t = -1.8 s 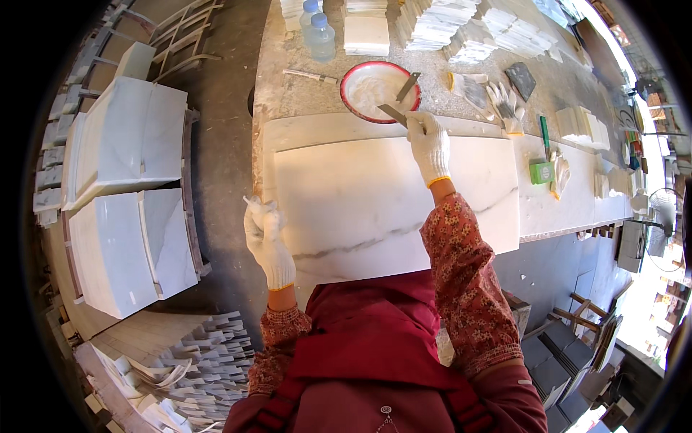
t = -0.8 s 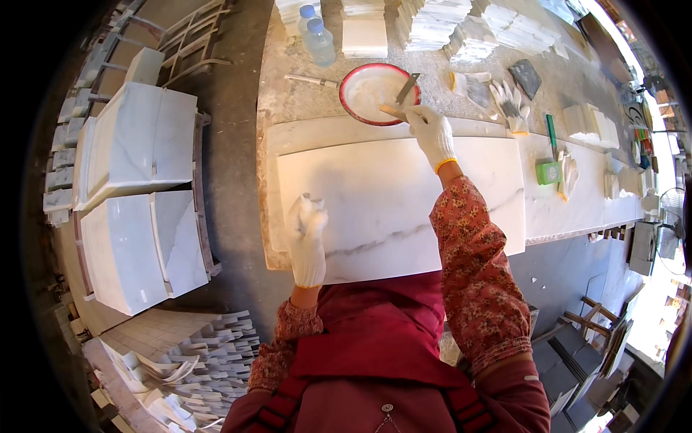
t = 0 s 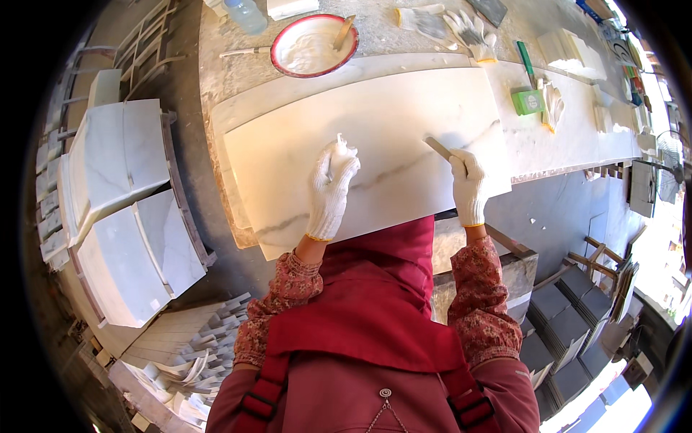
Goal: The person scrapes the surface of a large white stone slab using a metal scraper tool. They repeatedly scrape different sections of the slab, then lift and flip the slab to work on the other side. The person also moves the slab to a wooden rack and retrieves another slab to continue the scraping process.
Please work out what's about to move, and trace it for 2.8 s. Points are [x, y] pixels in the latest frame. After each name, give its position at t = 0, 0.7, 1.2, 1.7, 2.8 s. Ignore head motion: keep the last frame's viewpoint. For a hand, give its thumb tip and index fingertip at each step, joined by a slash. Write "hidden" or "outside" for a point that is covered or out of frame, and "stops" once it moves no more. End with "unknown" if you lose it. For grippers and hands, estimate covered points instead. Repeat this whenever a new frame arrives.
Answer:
flat metal scraper blade: [440, 148] [422, 130] [461, 166] [450, 179] [417, 124]
small white glue bottle with nozzle: [341, 148] [395, 144] [412, 140] [414, 140] [240, 191]
left hand: [353, 162]/[344, 142] [399, 152]/[403, 136] [402, 148]/[412, 139] [402, 146]/[412, 138] [255, 195]/[238, 184]
right hand: [458, 158]/[456, 152] [437, 138]/[443, 138] [479, 177]/[472, 182] [466, 193]/[462, 195] [434, 135]/[433, 125]

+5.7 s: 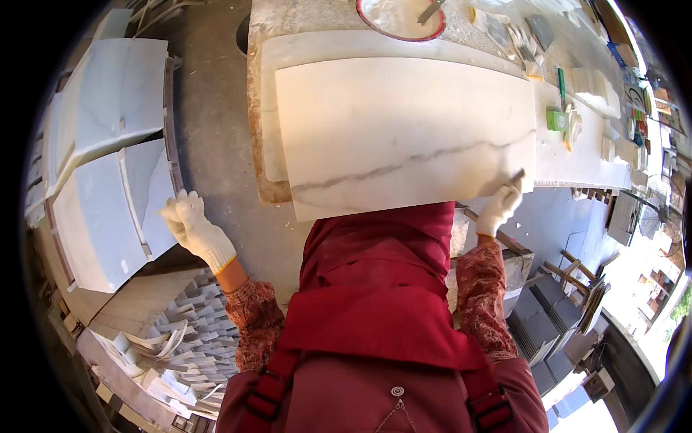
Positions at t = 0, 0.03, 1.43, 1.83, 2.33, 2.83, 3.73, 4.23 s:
flat metal scraper blade: [516, 179] [528, 194] [534, 238] [497, 242] [463, 163] [414, 35] [480, 103] [473, 214]
small white glue bottle with nozzle: [171, 211] [172, 208] [179, 194] [181, 194] [191, 195] [263, 159] [319, 150] [432, 165]
left hand: [182, 198]/[176, 193] [184, 197]/[177, 192] [197, 189]/[186, 181] [204, 186]/[189, 179] [211, 186]/[198, 180] [286, 163]/[271, 149] [335, 156]/[327, 141] [437, 188]/[438, 169]
right hand: [503, 192]/[503, 188] [520, 201]/[518, 197] [528, 240]/[523, 236] [490, 249]/[487, 247] [465, 184]/[462, 176] [432, 34]/[431, 37] [499, 115]/[492, 112] [484, 226]/[482, 222]

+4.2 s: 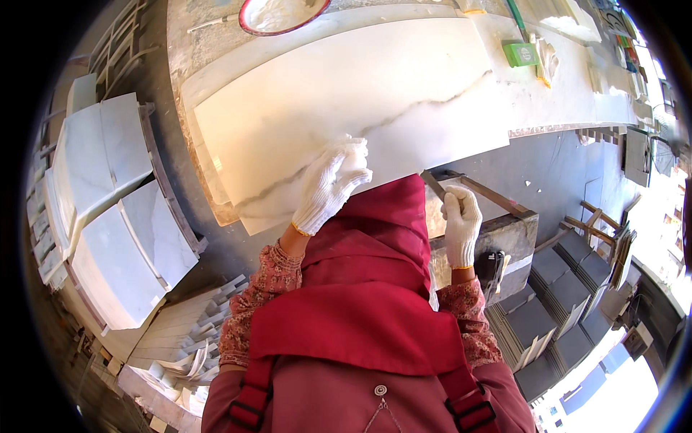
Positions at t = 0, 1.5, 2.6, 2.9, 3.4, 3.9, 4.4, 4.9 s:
flat metal scraper blade: [434, 185] [425, 145] [458, 171] [450, 168] [449, 168] [395, 88] [300, 21] [298, 22]
small white glue bottle with nozzle: [351, 147] [358, 158] [411, 138] [413, 137] [413, 137] [332, 116] [337, 123] [335, 126]
left hand: [366, 170]/[360, 150] [363, 177]/[360, 155] [401, 147]/[407, 140] [401, 146]/[409, 138] [399, 148]/[411, 136] [342, 127]/[325, 113] [352, 133]/[333, 112] [352, 134]/[336, 114]
right hand: [449, 196]/[446, 192] [439, 156]/[445, 152] [469, 185]/[468, 186] [463, 182]/[460, 183] [462, 182]/[460, 184] [421, 97]/[414, 97] [311, 13]/[318, 15] [315, 17]/[317, 22]

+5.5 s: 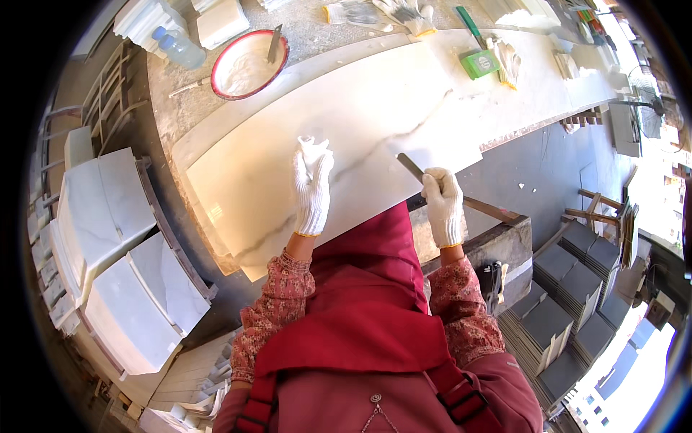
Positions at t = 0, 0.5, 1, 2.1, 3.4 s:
flat metal scraper blade: [411, 167] [437, 153] [424, 140] [456, 176] [390, 159]
small white glue bottle with nozzle: [308, 147] [362, 141] [402, 138] [404, 133] [316, 184]
left hand: [326, 155]/[310, 139] [372, 153]/[364, 135] [397, 150]/[401, 134] [405, 144]/[413, 136] [330, 186]/[313, 169]
right hand: [428, 177]/[426, 175] [451, 163]/[452, 161] [435, 148]/[441, 149] [468, 187]/[468, 188] [413, 166]/[409, 162]

